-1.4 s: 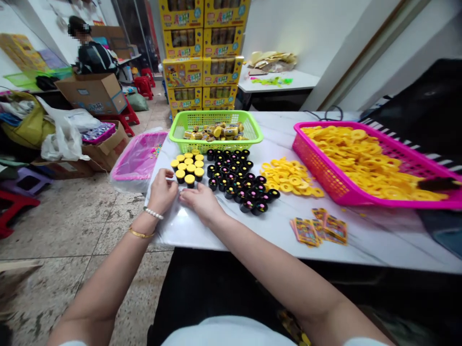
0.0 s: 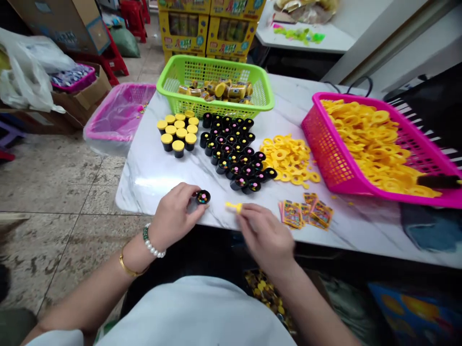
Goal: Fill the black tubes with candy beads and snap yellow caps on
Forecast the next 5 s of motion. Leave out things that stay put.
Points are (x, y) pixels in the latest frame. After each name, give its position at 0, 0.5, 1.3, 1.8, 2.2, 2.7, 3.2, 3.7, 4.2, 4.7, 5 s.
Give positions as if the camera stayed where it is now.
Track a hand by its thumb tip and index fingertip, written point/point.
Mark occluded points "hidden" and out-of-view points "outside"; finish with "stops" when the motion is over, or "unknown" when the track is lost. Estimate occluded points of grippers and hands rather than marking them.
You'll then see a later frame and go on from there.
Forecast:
black tube: (202, 198) (202, 199) (202, 203) (202, 203) (200, 207) (200, 199) (200, 198) (198, 202) (192, 191) (193, 171) (193, 171)
yellow flip cap: (235, 207) (221, 213) (206, 203) (202, 199) (202, 199) (202, 195) (201, 195) (200, 199) (196, 186) (194, 167) (194, 167)
yellow flip cap: hidden hidden hidden hidden hidden hidden hidden hidden hidden (288, 170) (303, 177)
left hand: (204, 203)/(203, 194) (207, 206)/(205, 191) (207, 206)/(205, 199) (206, 207)/(203, 202) (204, 200)/(208, 203) (205, 205)/(207, 196) (203, 189)/(201, 198) (207, 207)/(208, 196) (203, 190)/(200, 183) (224, 191)/(218, 179) (244, 197)/(234, 182)
right hand: (247, 216)/(244, 212) (223, 217)/(222, 212) (204, 196)/(211, 196) (198, 189)/(210, 194) (199, 191)/(208, 195) (199, 189)/(206, 192) (200, 189)/(205, 186) (196, 188)/(199, 188) (238, 186)/(235, 177) (279, 173)/(277, 170) (296, 181)/(319, 158)

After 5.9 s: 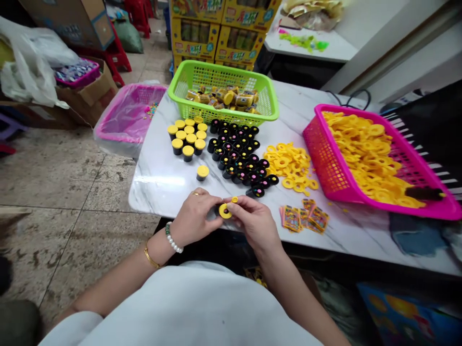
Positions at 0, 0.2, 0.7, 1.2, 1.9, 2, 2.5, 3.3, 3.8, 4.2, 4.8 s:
black tube: (202, 175) (202, 175) (202, 175) (202, 175) (193, 162) (193, 157) stops
yellow flip cap: (203, 171) (203, 171) (203, 171) (203, 171) (193, 158) (193, 152) stops
black tube: (219, 209) (217, 210) (218, 211) (216, 214) (181, 169) (181, 160) stops
yellow flip cap: (225, 210) (222, 210) (220, 210) (219, 211) (182, 164) (181, 155) stops
yellow flip cap: hidden hidden hidden hidden hidden hidden (294, 181) (244, 226) (216, 205) stops
left hand: (222, 214)/(226, 205) (222, 215)/(225, 205) (229, 215)/(227, 207) (228, 217)/(229, 210) (187, 169)/(185, 166) (185, 164)/(181, 160) (233, 204)/(226, 196) (218, 209)/(216, 201) (222, 211)/(215, 205) (222, 212)/(215, 204) (219, 206)/(219, 204)
right hand: (226, 203)/(226, 201) (224, 202)/(227, 203) (225, 202)/(230, 199) (220, 207)/(222, 202) (182, 168)/(187, 158) (181, 168)/(185, 157) (292, 181)/(296, 177) (244, 220)/(245, 216) (214, 195)/(222, 197) stops

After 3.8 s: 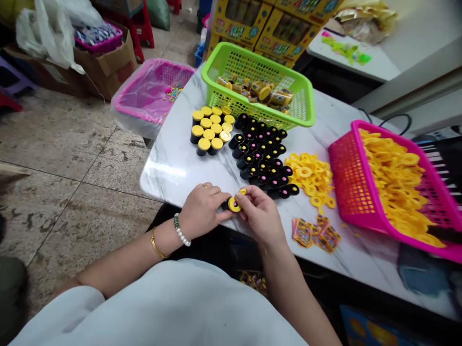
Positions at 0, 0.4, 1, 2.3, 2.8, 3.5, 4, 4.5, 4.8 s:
black tube: (227, 205) (228, 205) (228, 205) (226, 205) (203, 158) stops
yellow flip cap: (234, 204) (234, 205) (233, 204) (232, 202) (205, 153) stops
black tube: hidden hidden hidden hidden hidden (239, 167) (230, 186) (233, 194) (233, 194)
yellow flip cap: hidden hidden hidden hidden (321, 196) (309, 217) (248, 197) (247, 199) (242, 195)
left hand: (235, 210)/(228, 203) (235, 211)/(228, 202) (236, 205)/(235, 203) (228, 206)/(233, 195) (226, 176)/(220, 159) (246, 178)/(244, 176) (233, 194)/(235, 180) (234, 200)/(234, 188) (237, 200)/(234, 192)
right hand: (234, 193)/(239, 196) (233, 192)/(238, 195) (233, 192)/(239, 193) (244, 202)/(242, 197) (314, 196)/(322, 200) (301, 211)/(300, 206) (248, 202)/(239, 190) (249, 200)/(250, 185) (240, 193)/(243, 189)

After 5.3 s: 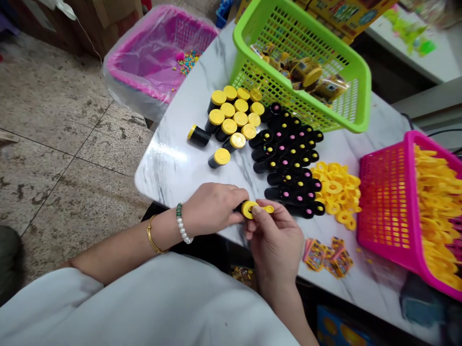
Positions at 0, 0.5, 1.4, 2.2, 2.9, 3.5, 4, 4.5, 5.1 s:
yellow flip cap: (192, 133) (192, 133) (192, 133) (192, 133) (192, 133) (192, 133) (189, 132) (195, 144) (201, 130)
black tube: (242, 208) (244, 206) (241, 202) (242, 207) (234, 202) (217, 163) stops
yellow flip cap: (250, 210) (251, 206) (248, 202) (249, 205) (242, 202) (221, 155) (217, 156) stops
left hand: (247, 215)/(244, 206) (258, 207)/(254, 209) (249, 215)/(259, 196) (241, 211)/(253, 203) (235, 214)/(247, 203) (233, 180)/(222, 166) (203, 129)/(194, 131) (206, 154)/(202, 136) (195, 146)/(191, 128)
right hand: (252, 203)/(257, 202) (257, 203)/(255, 202) (264, 204)/(254, 197) (251, 203)/(252, 199) (249, 206)/(244, 192) unknown

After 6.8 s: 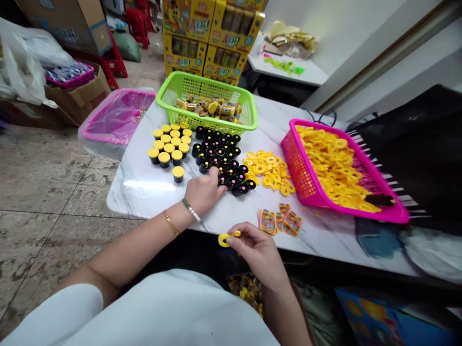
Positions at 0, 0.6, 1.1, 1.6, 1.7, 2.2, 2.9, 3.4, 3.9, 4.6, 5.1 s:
black tube: (178, 176) (178, 176) (178, 176) (178, 176) (178, 176) (178, 176) (168, 162) stops
yellow flip cap: (178, 172) (178, 172) (178, 172) (178, 172) (178, 172) (178, 172) (168, 158) stops
black tube: (219, 177) (202, 210) (207, 213) (205, 215) (206, 217) (200, 216) (150, 166) stops
yellow flip cap: (224, 239) (206, 209) (209, 210) (206, 212) (205, 214) (200, 212) (150, 162) stops
yellow flip cap: hidden hidden hidden hidden hidden hidden hidden hidden hidden (274, 182) (258, 210)
left hand: (224, 187)/(215, 176) (213, 214)/(209, 206) (211, 205)/(209, 211) (212, 218)/(209, 211) (212, 222)/(208, 214) (201, 220)/(204, 213) (156, 170)/(150, 152) (159, 174)/(139, 146) (164, 164)/(148, 131) (200, 186)/(197, 178) (211, 170)/(200, 163)
right hand: (228, 238)/(230, 238) (207, 204)/(214, 205) (209, 204)/(215, 205) (218, 202)/(214, 206) (206, 208)/(210, 209) (195, 205)/(203, 207) (152, 167)/(159, 164) (176, 200)/(175, 183) (287, 193)/(287, 186) (269, 181)/(269, 182) (263, 215)/(262, 208)

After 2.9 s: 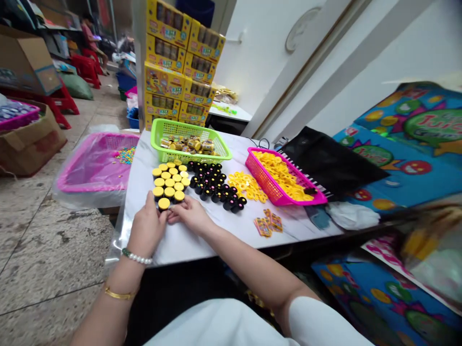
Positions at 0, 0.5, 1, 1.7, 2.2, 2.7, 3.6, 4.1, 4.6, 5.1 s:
black tube: hidden hidden hidden (216, 196) (206, 197) (200, 227) (203, 226) (201, 227) (199, 226) (192, 227)
yellow flip cap: hidden hidden hidden (258, 197) (265, 223) (226, 231) (206, 224) (204, 224) (202, 225) (191, 221)
left hand: (167, 210)/(156, 193) (176, 214)/(146, 190) (176, 202)/(158, 174) (218, 215)/(212, 208) (214, 198)/(203, 194) (203, 233)/(196, 225) (203, 219)/(201, 228) (207, 228)/(202, 221) (202, 233)/(200, 218) (195, 225)/(190, 218)
right hand: (169, 208)/(172, 203) (209, 234)/(197, 218) (272, 203)/(269, 198) (255, 197)/(254, 197) (270, 226)/(265, 220) (226, 227)/(218, 224) (201, 218)/(204, 222) (211, 214)/(205, 218) (198, 223)/(196, 219) (228, 225)/(220, 216)

